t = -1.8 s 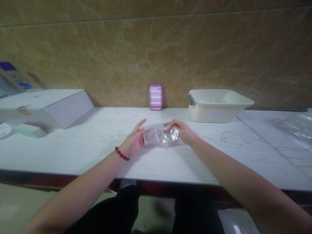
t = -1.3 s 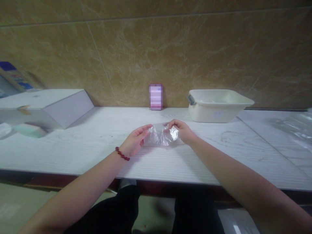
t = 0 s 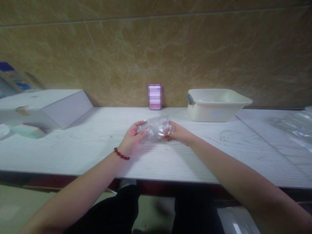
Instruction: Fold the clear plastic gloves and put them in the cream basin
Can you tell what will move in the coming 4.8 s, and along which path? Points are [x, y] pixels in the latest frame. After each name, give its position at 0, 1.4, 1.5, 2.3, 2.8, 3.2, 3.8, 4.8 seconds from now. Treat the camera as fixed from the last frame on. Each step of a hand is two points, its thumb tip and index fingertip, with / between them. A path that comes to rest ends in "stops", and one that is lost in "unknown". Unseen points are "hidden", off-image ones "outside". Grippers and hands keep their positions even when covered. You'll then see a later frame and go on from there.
clear plastic glove: [156, 129] [157, 128] [157, 128] [156, 127] [158, 128] [158, 130] [159, 130] [159, 136]
left hand: [147, 131]/[145, 123] [150, 133]/[147, 123] [150, 133]/[147, 122] [149, 133]/[146, 122] [150, 134]/[147, 123] [150, 134]/[148, 123] [150, 134]/[148, 123] [150, 137]/[151, 132]
right hand: [162, 133]/[162, 125] [165, 128]/[170, 124] [165, 128]/[170, 125] [166, 125]/[170, 125] [165, 128]/[166, 120] [166, 127]/[165, 127] [166, 127]/[165, 127] [166, 135]/[170, 128]

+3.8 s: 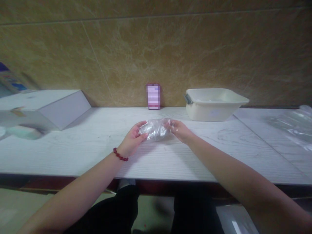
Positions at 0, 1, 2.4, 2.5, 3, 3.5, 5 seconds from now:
clear plastic glove: [157, 130] [158, 135] [151, 138] [151, 138] [153, 140] [152, 141] [159, 137]
left hand: [148, 134]/[146, 123] [148, 137]/[150, 132] [144, 139]/[146, 132] [143, 137]/[146, 131] [150, 141]/[152, 134] [151, 142]/[152, 134] [156, 143]/[155, 132]
right hand: [164, 127]/[164, 127] [165, 135]/[168, 128] [152, 140]/[152, 131] stops

